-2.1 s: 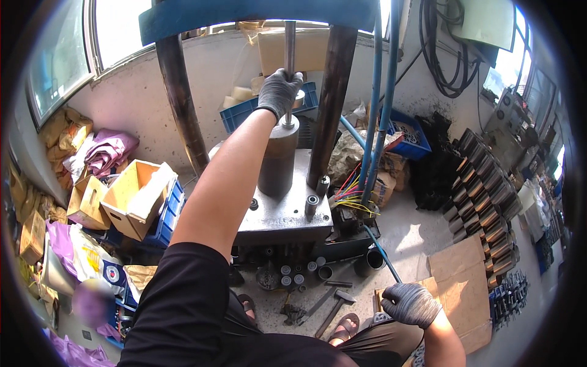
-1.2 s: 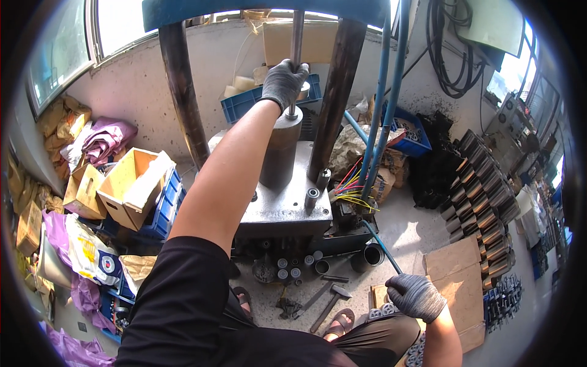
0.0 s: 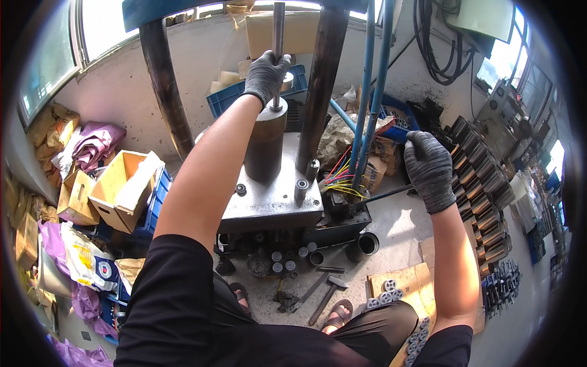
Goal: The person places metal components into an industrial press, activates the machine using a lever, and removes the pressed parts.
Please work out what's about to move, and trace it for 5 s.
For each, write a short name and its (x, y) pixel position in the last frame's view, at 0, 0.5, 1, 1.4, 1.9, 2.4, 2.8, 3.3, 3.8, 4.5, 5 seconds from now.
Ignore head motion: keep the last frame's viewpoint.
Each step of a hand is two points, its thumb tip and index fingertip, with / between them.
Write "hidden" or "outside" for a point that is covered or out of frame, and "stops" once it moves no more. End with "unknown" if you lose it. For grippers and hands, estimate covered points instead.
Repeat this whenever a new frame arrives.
blue press lever with ball knob: (390, 193) (390, 193) (391, 233) stops
steel shaft with wheel and bearings: (280, 84) (289, 180) (283, 233) (279, 247) (310, 251) (302, 265) (298, 262) (281, 241) (291, 255) outside hidden
steel tube sleeve: (278, 33) (244, 114) (251, 188) stops
left hand: (287, 56)/(280, 63) (269, 144)/(287, 147) (274, 205)/(279, 214) (274, 217)/(281, 228) (302, 274)/(315, 264) (298, 245)/(305, 229) (301, 245)/(303, 232) (284, 241)/(283, 228) (292, 255)/(295, 245) (338, 265)/(346, 258) (327, 252)/(325, 250)
right hand: (412, 143)/(411, 136) (413, 149)/(411, 140) (403, 248)/(399, 238) (323, 260)/(324, 253) (330, 234)/(306, 242) (312, 255)/(301, 246) (302, 255)/(300, 238) (313, 272)/(310, 262) (300, 261)/(306, 250) outside/(473, 356) unknown

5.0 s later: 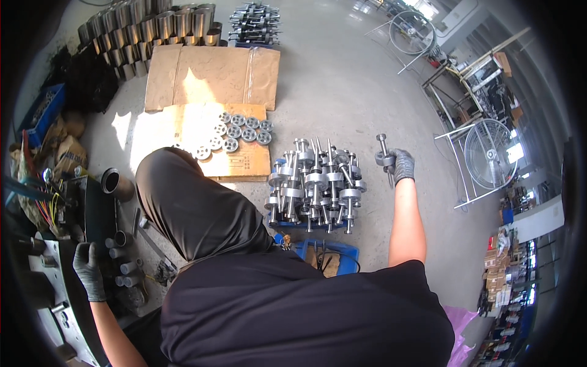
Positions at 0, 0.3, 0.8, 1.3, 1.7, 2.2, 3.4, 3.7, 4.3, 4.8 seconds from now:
steel shaft with wheel and bearings: (386, 160) (385, 188) (367, 199) (353, 201) (354, 190) hidden hidden hidden hidden hidden
left hand: (92, 244)/(92, 245) (86, 247)/(90, 250) (97, 251)/(98, 251) (103, 259)/(103, 260) (106, 263)/(107, 263) (58, 274)/(59, 268) (208, 354)/(212, 357) (190, 338)/(197, 345) (195, 347)/(198, 348) unknown
right hand: (390, 149)/(390, 150) (390, 180)/(388, 182) (371, 197)/(372, 192) (359, 201)/(358, 193) (362, 176)/(354, 186) (339, 112)/(339, 112) (121, 203)/(120, 202) (123, 196)/(122, 196) (86, 237)/(80, 245) (53, 255)/(44, 250)

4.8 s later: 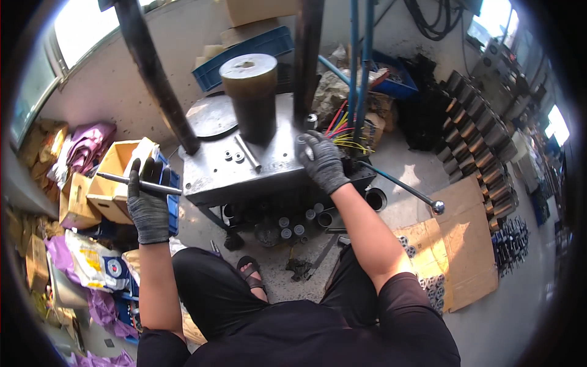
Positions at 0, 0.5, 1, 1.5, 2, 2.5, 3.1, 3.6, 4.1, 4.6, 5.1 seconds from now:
steel shaft: (139, 183) (260, 197) (280, 196) (291, 201) (295, 211) (429, 251) (407, 282) (404, 277) (393, 278) (395, 258) (396, 273)
small ball bearing: (307, 149) (293, 140) (290, 164) (298, 177) (302, 202) hidden hidden hidden hidden hidden hidden
spoked metal wheel: hidden (401, 272) (401, 272) (401, 272) (401, 272) (401, 272) (401, 272) (401, 272) (394, 276) (399, 261) (404, 285)
left hand: (137, 175)/(144, 160) (261, 196)/(267, 201) (276, 205)/(282, 212) (286, 205)/(295, 210) (292, 218)/(297, 209) (293, 249)/(294, 240) (271, 252)/(269, 246) (269, 252)/(265, 246) (266, 254)/(262, 248) (264, 255)/(260, 248) (278, 250)/(275, 242)
right hand: (307, 152)/(308, 137) (293, 146)/(295, 140) (291, 164)/(289, 158) (299, 176)/(299, 161) (291, 205)/(289, 209) (429, 241)/(423, 249) (419, 281)/(408, 280) (402, 267)/(403, 264) (394, 267)/(395, 267) (393, 264)/(395, 263) (395, 284)/(397, 283)

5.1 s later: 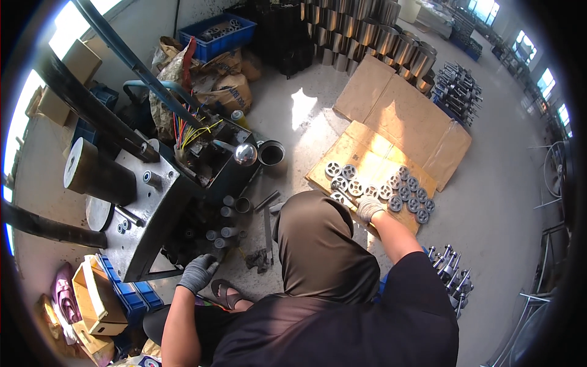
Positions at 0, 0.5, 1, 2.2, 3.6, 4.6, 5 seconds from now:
blue press lever with ball knob: (231, 149) (231, 149) (231, 149) (231, 149) (209, 149) (250, 164) (241, 164)
steel tube sleeve: (128, 215) (128, 215) (128, 215) (125, 200) (50, 120) (53, 110) (54, 108)
steel shaft: (350, 199) (282, 163) (185, 228) (157, 229) (64, 147) (69, 140) (68, 138)
small ball bearing: hidden (278, 165) (177, 224) (146, 221) (60, 142) hidden hidden
spoked metal wheel: (363, 207) (291, 171) (192, 260) (158, 242) (73, 157) stops
left hand: (218, 265)/(213, 259) (229, 244)/(225, 234) (203, 228)/(208, 224) (163, 223)/(161, 222) (67, 137)/(54, 137) (60, 130)/(67, 137) (71, 133)/(54, 131)
right hand: (356, 210)/(359, 207) (299, 171)/(291, 169) (227, 197)/(220, 192) (250, 213)/(251, 208) (230, 175)/(223, 157) (279, 220)/(299, 205) (273, 215)/(287, 200)

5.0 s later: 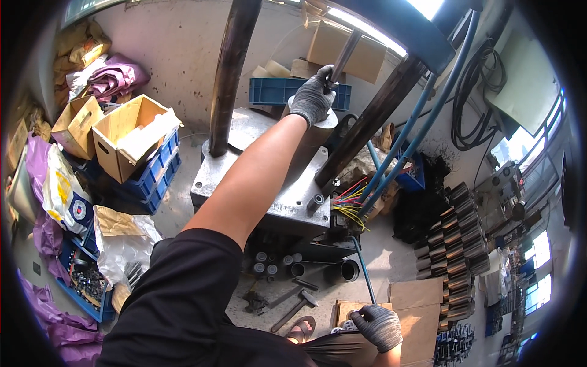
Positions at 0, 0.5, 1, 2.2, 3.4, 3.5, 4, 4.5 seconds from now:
steel tube sleeve: (344, 56) (345, 55) (345, 56) (344, 57) (336, 63) stops
steel shaft: (327, 90) (328, 88) (328, 89) (325, 94) (319, 97) stops
left hand: (334, 93)/(332, 69) (330, 92)/(333, 69) (331, 92)/(333, 70) (325, 79)/(329, 81) (320, 81)/(327, 85) (319, 82)/(327, 86) stops
right hand: (352, 316)/(363, 316) (358, 312)/(364, 315) (364, 310)/(368, 305) (364, 317)/(368, 317) (363, 314)/(371, 317) (367, 310)/(373, 312) (369, 311)/(370, 305) (371, 309)/(371, 305)

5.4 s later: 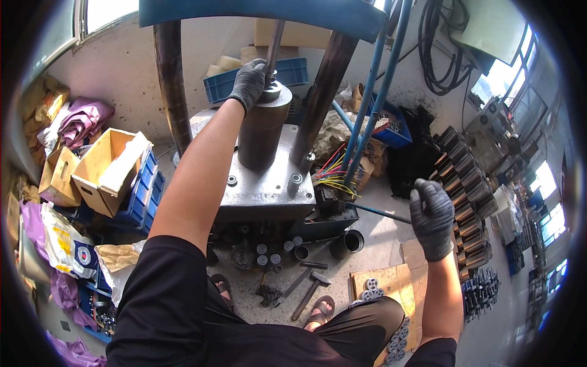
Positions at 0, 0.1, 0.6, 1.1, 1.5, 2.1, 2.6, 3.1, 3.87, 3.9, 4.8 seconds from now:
blue press lever with ball knob: (387, 215) (388, 201) (390, 190) (395, 189) (390, 202) (398, 239) (398, 239) (398, 239) (398, 239) (398, 239) (381, 222)
steel tube sleeve: (274, 46) (272, 47) (273, 44) (270, 42) (276, 42) (276, 42) (276, 42) (276, 42) (246, 40) (241, 39) (242, 27)
small ball bearing: (270, 73) (268, 74) (268, 73) (265, 72) (270, 73) (270, 73) (270, 73) (270, 73) (259, 68) (257, 67) (260, 57)
spoked metal wheel: (268, 91) (266, 91) (265, 90) (264, 90) (267, 90) (267, 90) (267, 90) (267, 90) (266, 80) (264, 78) (267, 68)
small ball bearing: (231, 181) (231, 181) (231, 181) (231, 181) (238, 188) (248, 197) (313, 243) (324, 243) (291, 118) (289, 111) (273, 95)
left hand: (262, 65)/(274, 68) (261, 66)/(273, 68) (258, 65)/(268, 64) (260, 62)/(262, 65) (246, 172)/(242, 158) (248, 205)/(257, 197) (310, 241)/(310, 223) (279, 131)/(279, 121) (265, 71)/(262, 61) (260, 68)/(256, 59) (269, 59)/(264, 50)
right hand: (413, 195)/(416, 186) (417, 163)/(419, 156) (410, 140)/(412, 136) (404, 137)/(411, 145) (408, 162)/(413, 160) (333, 252)/(333, 238) (308, 254)/(315, 235) (317, 251)/(325, 238) (286, 125)/(287, 118) (282, 118)/(282, 110) (391, 228)/(393, 220)

